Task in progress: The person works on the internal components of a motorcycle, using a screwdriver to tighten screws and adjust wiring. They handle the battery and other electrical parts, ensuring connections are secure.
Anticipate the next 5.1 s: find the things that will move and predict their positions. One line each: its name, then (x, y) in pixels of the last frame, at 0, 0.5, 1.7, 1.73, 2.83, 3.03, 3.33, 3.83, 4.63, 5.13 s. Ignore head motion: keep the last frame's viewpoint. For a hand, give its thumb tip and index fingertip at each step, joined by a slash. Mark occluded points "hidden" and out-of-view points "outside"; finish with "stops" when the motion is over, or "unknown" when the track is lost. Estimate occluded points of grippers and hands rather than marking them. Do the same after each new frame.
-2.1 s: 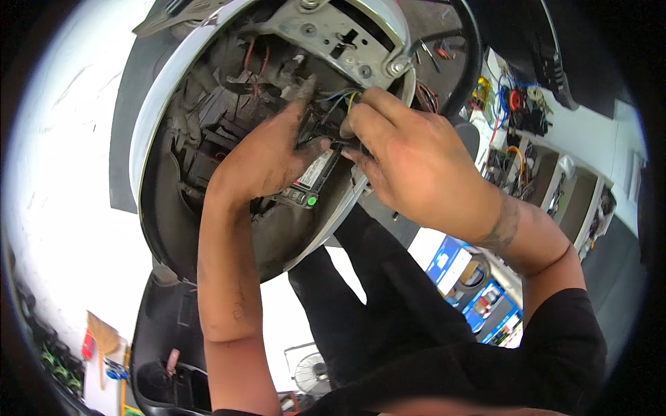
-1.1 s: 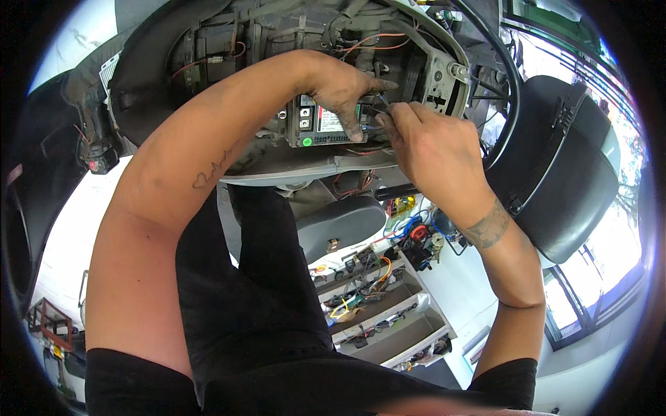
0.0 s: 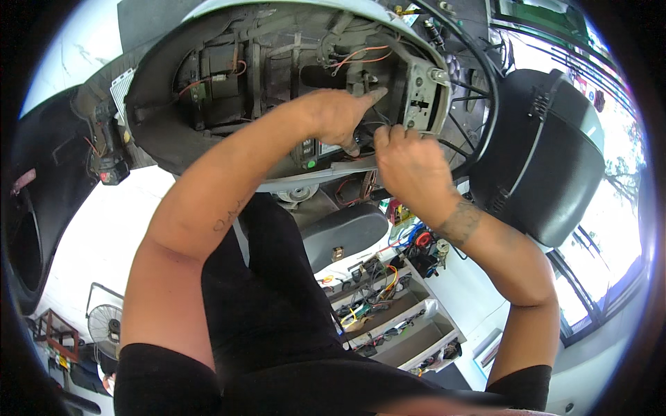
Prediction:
grey finned motor controller: (321, 149) (318, 159) (315, 138) (313, 137) (329, 113) (337, 108) (333, 106) (325, 102) stops
black screwdriver: (367, 134) (363, 139) (380, 155) (380, 145) (363, 124) (368, 125) (374, 128) (392, 131) (385, 136) (369, 132)
left hand: (349, 149)/(379, 87) (340, 138)/(362, 91) (339, 142)/(351, 105) (339, 141)/(351, 106) (343, 123)/(350, 87) (348, 125)/(355, 93) (340, 128)/(340, 102) (98, 152)/(96, 148) (91, 134)/(88, 139) (313, 150)/(308, 140)
right hand: (387, 148)/(390, 145) (363, 150)/(373, 156) (373, 158)/(383, 154) (374, 149)/(383, 143) (367, 135)/(367, 120) (368, 135)/(372, 121) (376, 137)/(378, 120) (387, 137)/(390, 124) (375, 142)/(381, 130) (363, 135)/(369, 126)

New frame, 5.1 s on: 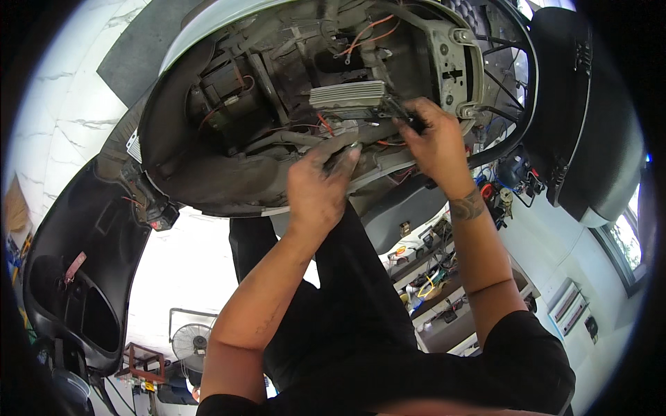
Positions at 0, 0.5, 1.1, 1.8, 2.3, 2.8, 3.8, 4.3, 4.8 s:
black screwdriver: (406, 115) (395, 119) (411, 123) (407, 150) (386, 143) (387, 143) (387, 142) (406, 148) (411, 160)
small silver screw: hidden hidden hidden hidden hidden (378, 125) (373, 112) (377, 114) (386, 123)
left hand: (352, 155)/(343, 143) (378, 130)/(371, 122) (383, 127)/(377, 119) (371, 132)/(373, 117) (362, 134)/(368, 120) (356, 131)/(362, 117) (364, 115)/(371, 120) (370, 111)/(375, 118) (379, 116)/(384, 124)
right hand: (400, 121)/(404, 109) (397, 129)/(395, 110) (401, 123)/(400, 100) (407, 162)/(409, 145) (391, 171)/(393, 144) (378, 166)/(385, 138) (387, 161)/(395, 137) (404, 157)/(404, 137) (411, 171)/(414, 149)

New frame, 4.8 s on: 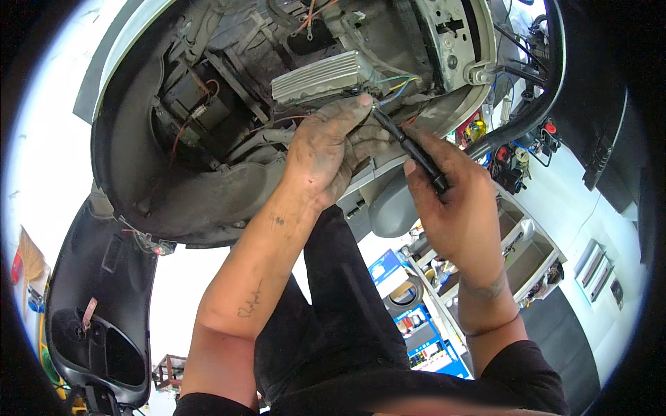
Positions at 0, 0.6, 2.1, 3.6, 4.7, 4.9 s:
grey finned motor controller: (318, 80) (318, 80) (318, 80) (314, 77) (351, 121) (354, 121)
black screwdriver: (411, 149) (407, 160) (401, 161) (346, 140) (421, 133) (440, 139)
blue wire: (393, 97) (397, 100) (394, 97) (409, 92) stops
left hand: (360, 98)/(370, 106) (368, 106)/(381, 110) (362, 105)/(375, 114) (316, 97)/(299, 64) (362, 136)/(332, 116) (364, 136)/(333, 115)
right hand: (413, 165)/(413, 134) (407, 180)/(411, 151) (396, 175)/(406, 161) (340, 173)/(359, 133) (463, 169)/(437, 127) (460, 161)/(438, 122)

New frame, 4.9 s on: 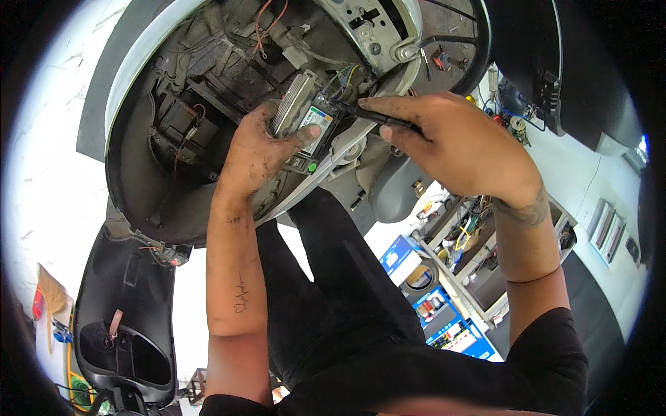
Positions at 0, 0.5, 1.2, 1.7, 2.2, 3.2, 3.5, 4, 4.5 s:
grey finned motor controller: (307, 120) (306, 121) (306, 116) (303, 111) (302, 109) (301, 108) (301, 108) (304, 103) (301, 113)
black screwdriver: (380, 119) (373, 108) (367, 92) (364, 77) (369, 81) (376, 64) (370, 66) (369, 71) (370, 86)
left hand: (321, 130)/(297, 117) (317, 141)/(288, 109) (317, 122)/(293, 99) (308, 114)/(293, 95) (306, 112)/(287, 90) (309, 114)/(290, 90) (307, 114)/(290, 90) (308, 110)/(289, 87) (304, 116)/(290, 91)
right hand: (400, 133)/(376, 105) (389, 127)/(402, 112) (365, 92)/(365, 70) (379, 85)/(394, 71) (367, 91)/(379, 69) (369, 82)/(381, 57) (367, 84)/(379, 60) (360, 82)/(368, 53) (355, 88)/(367, 60)

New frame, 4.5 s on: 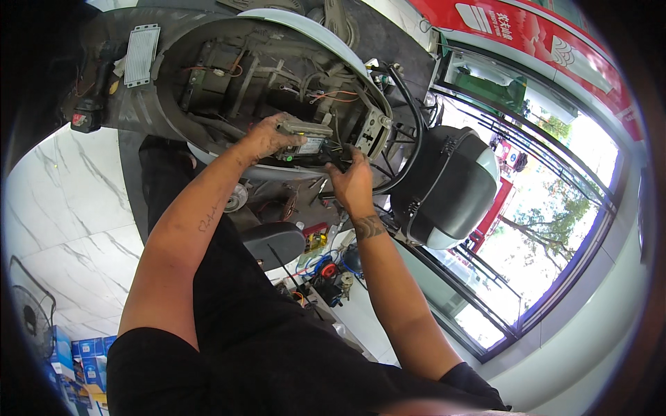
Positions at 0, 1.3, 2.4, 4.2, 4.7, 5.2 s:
grey finned motor controller: (305, 139) (305, 139) (298, 147) (293, 144) (290, 147) (288, 137)
black screwdriver: (339, 160) (331, 154) (328, 152) (306, 167) (324, 165) (328, 156)
left hand: (307, 142)/(299, 127) (306, 149)/(302, 126) (301, 143)/(306, 149) (290, 154)/(281, 137) (289, 156)/(284, 146) (299, 133)/(293, 141)
right hand: (337, 154)/(348, 150) (333, 162)/(339, 163) (335, 160)/(339, 159) (303, 170)/(312, 169) (320, 163)/(325, 165) (376, 136)/(355, 156)

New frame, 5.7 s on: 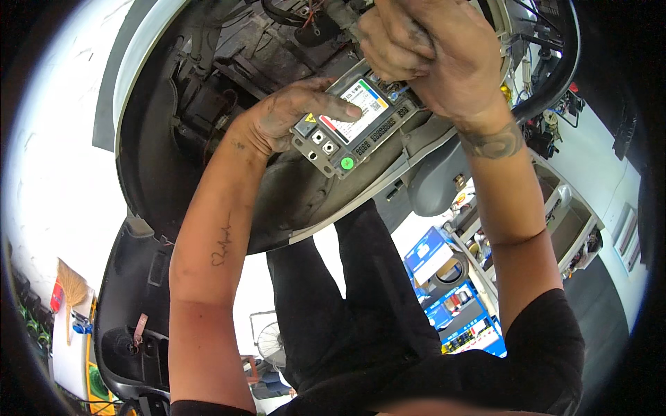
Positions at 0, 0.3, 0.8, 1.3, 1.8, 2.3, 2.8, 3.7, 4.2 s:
grey finned motor controller: (352, 118) (353, 128) (361, 135) (364, 130) (362, 126) (356, 119) (354, 122) (361, 129) (358, 124)
black screwdriver: (414, 103) (404, 99) (405, 100) (403, 97) (408, 97) (397, 89) (399, 93) hidden hidden
left hand: (351, 110)/(363, 100) (350, 117)/(358, 113) (357, 122)/(368, 120) (361, 120)/(377, 118) (366, 116)/(368, 113) (351, 103)/(368, 105) (360, 112)/(367, 108) (370, 120)/(365, 101) (366, 122)/(365, 105)
right hand: outside/(423, 47) outside/(428, 57) outside/(441, 57) outside/(446, 55) (492, 17)/(488, 87) (452, 4)/(465, 85) (463, 4)/(469, 77) (519, 48)/(495, 101) (517, 28)/(497, 93)

